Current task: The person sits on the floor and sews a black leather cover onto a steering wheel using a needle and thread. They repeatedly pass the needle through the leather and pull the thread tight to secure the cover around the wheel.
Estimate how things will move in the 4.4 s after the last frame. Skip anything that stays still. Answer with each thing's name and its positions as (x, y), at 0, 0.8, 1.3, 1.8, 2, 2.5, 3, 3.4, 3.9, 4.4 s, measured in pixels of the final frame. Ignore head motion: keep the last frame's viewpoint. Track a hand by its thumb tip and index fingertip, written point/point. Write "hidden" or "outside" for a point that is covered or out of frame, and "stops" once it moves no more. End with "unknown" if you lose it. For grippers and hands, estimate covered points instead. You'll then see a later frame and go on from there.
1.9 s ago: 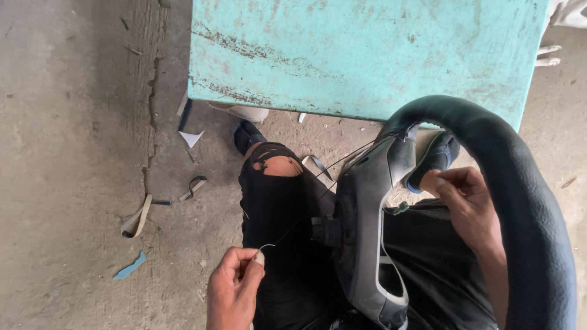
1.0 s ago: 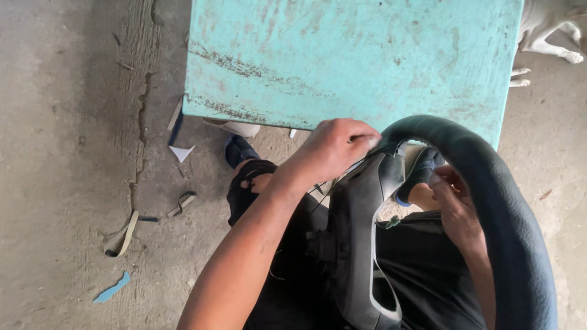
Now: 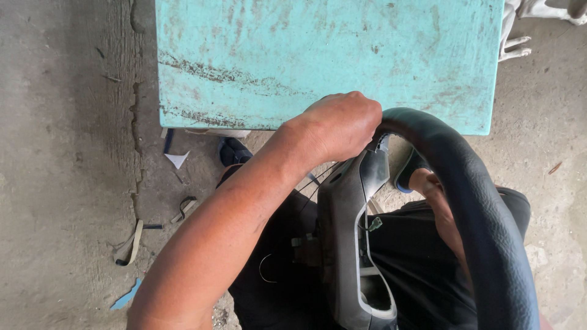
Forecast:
black leather-covered steering wheel: (405, 218) (404, 219) (415, 240) (415, 240) (415, 240) (415, 240) (417, 242) (351, 216) (328, 215) (324, 221)
curved sewing needle: hidden hidden hidden (371, 189) (377, 199) (394, 224) (413, 251) (366, 266) (372, 207) (371, 159)
black sewing thread: (315, 180) (322, 167) (318, 150) hidden hidden hidden (391, 263) hidden hidden hidden
left hand: (361, 130)/(353, 140) (363, 134)/(364, 135) (279, 139)/(293, 140) (336, 131)/(348, 115) (354, 157)/(368, 141) (345, 198)/(354, 186) (349, 219)/(350, 197) (280, 161)/(289, 152) (309, 144)/(300, 143) (296, 143)/(289, 140)
right hand: (429, 183)/(436, 178) (428, 188)/(433, 187) (422, 197)/(423, 195) (386, 198)/(364, 188) (405, 194)/(381, 176) (389, 218)/(378, 205) (437, 235)/(434, 233) (382, 267)/(376, 253) (390, 214)/(375, 210) (382, 169)/(375, 163)

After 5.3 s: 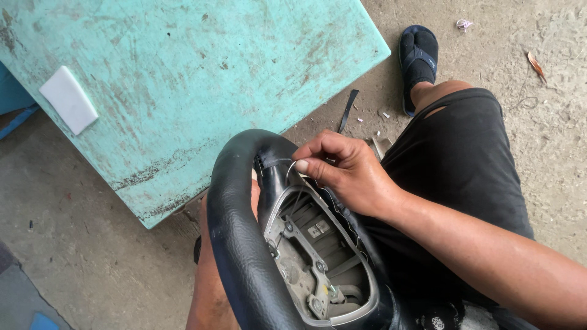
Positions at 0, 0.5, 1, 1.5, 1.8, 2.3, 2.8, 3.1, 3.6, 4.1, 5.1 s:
curved sewing needle: (290, 169) (275, 184) (274, 175) (274, 176) (275, 175) (276, 174) (276, 171) (276, 169) (273, 160) (271, 153) (271, 165)
left hand: (241, 182)/(239, 175) (244, 183)/(239, 175) (245, 184)/(241, 175) (246, 184)/(241, 175) (247, 184)/(242, 175) (248, 185)/(243, 175) (249, 183)/(243, 174) (249, 184)/(244, 174) (253, 185)/(247, 174) (256, 174)/(249, 160) (255, 167)/(252, 161)
right hand: (300, 166)/(295, 164) (310, 197)/(289, 182) (308, 190)/(287, 176) (303, 188)/(288, 175) (308, 191)/(288, 175) (306, 193)/(289, 174) (306, 194)/(288, 175) (305, 190)/(288, 172) (302, 182)/(285, 166) (281, 184)/(276, 171) (278, 176)/(290, 170)

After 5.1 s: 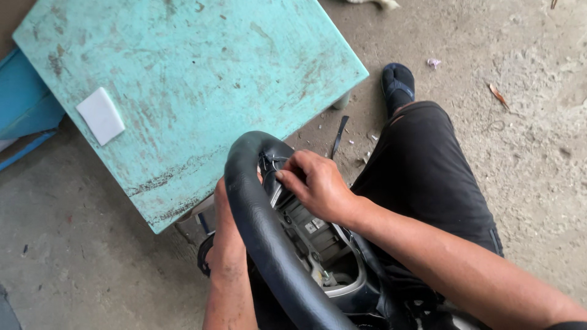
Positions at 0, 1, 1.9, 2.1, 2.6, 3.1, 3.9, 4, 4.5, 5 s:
black leather-covered steering wheel: (301, 234) (302, 235) (293, 233) (293, 232) (293, 233) (294, 235) (364, 184) (364, 178) (342, 185) (342, 185)
curved sewing needle: (274, 167) (274, 153) hidden hidden hidden hidden hidden hidden hidden hidden
black sewing thread: hidden hidden hidden hidden hidden (332, 148) (327, 136) (326, 134) (302, 141) (311, 145)
left hand: (258, 175)/(255, 170) (258, 173)/(253, 165) (177, 197)/(187, 177) (175, 205)/(183, 186) (212, 204)/(208, 191) (213, 189)/(214, 171) (290, 159)/(294, 146) (288, 158)/(291, 153) (263, 149)/(282, 143) (269, 156)/(279, 161)
right hand: (280, 176)/(290, 172) (272, 162)/(289, 162) (281, 163)/(273, 153) (278, 164)/(271, 155) (284, 160)/(291, 154) (387, 146)/(398, 143) (332, 146)/(322, 132) (341, 140)/(341, 143) (343, 122)/(324, 121) (355, 105)/(368, 125)

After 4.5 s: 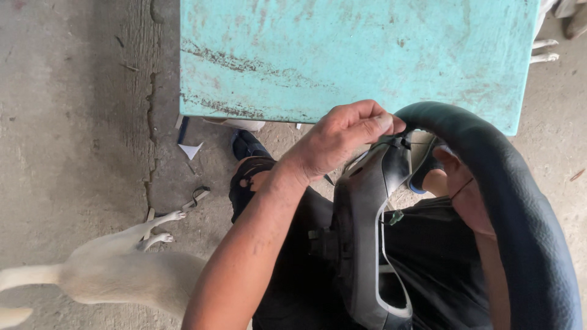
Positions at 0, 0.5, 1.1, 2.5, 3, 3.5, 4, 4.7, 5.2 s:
black leather-covered steering wheel: (436, 215) (436, 216) (436, 217) (434, 220) (432, 221) (434, 223) (366, 223) (338, 209) (345, 210)
black sewing thread: (424, 147) (410, 154) (418, 154) (403, 150) (417, 164) (441, 191) hidden hidden hidden
left hand: (384, 123)/(397, 131) (379, 134)/(380, 146) (388, 134)/(383, 134) (392, 144)/(384, 141) (381, 134)/(379, 135) (390, 151)/(403, 135) (349, 166)/(378, 144) (317, 149)/(354, 131) (326, 147)/(357, 134)
right hand: (490, 164)/(456, 145) (473, 150)/(463, 175) (445, 141)/(437, 142) (412, 163)/(411, 173) (460, 176)/(441, 171) (504, 286)/(514, 259) (383, 329)/(383, 306) outside/(355, 318) outside/(361, 322)

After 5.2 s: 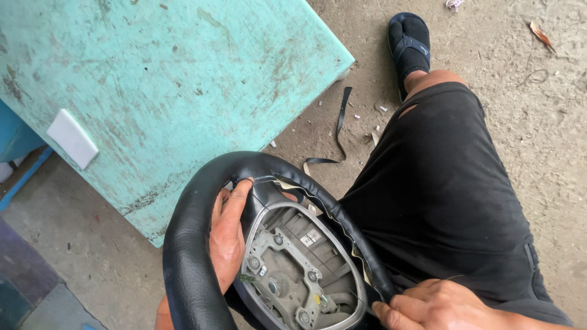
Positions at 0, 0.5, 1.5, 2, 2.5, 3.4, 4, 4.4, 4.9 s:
black leather-covered steering wheel: (273, 249) (270, 250) (282, 260) (282, 260) (271, 247) (273, 250) (268, 251) (274, 252) (280, 252)
curved sewing needle: (453, 277) (453, 276) (423, 283) hidden hidden hidden hidden hidden hidden
black sewing thread: hidden hidden (292, 257) (245, 210) (244, 214) (237, 214) (232, 218) (247, 238) (237, 232)
left hand: (230, 211)/(244, 179) (229, 212)/(241, 182) (275, 256)/(278, 249) (271, 255)/(266, 255) (269, 266)/(260, 262) (236, 267)/(232, 256) (197, 275)/(202, 254) (216, 264)/(210, 260) (208, 272)/(218, 262)
right hand: (391, 321)/(381, 310) (396, 323)/(384, 309) outside (314, 191)/(291, 172) (294, 199)/(262, 179) (268, 182)/(266, 171) (264, 180)/(266, 180) (273, 189)/(255, 175) (275, 193)/(263, 185)

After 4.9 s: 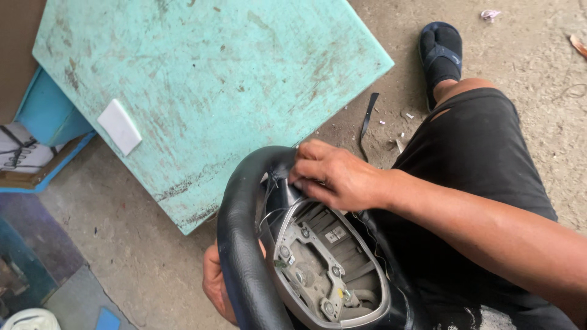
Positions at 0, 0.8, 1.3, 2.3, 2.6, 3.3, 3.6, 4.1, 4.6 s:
black sewing thread: (266, 222) (303, 231) (317, 251) (266, 203) (267, 195) (266, 193) (267, 193) (265, 189) hidden
left hand: (238, 257)/(247, 249) (326, 280)/(325, 276) (314, 281)/(309, 271) (250, 260)/(258, 246) (241, 265)/(238, 278) (227, 245)/(215, 253) (229, 244)/(222, 235) (229, 234)/(227, 223) (245, 234)/(244, 218)
right hand: (304, 188)/(293, 179) (298, 208)/(307, 221) (311, 198)/(311, 210) (303, 243)/(282, 229) (333, 214)/(331, 202) (302, 165)/(305, 160) (306, 146)/(309, 148) (312, 162)/(295, 141) (307, 166)/(301, 154)

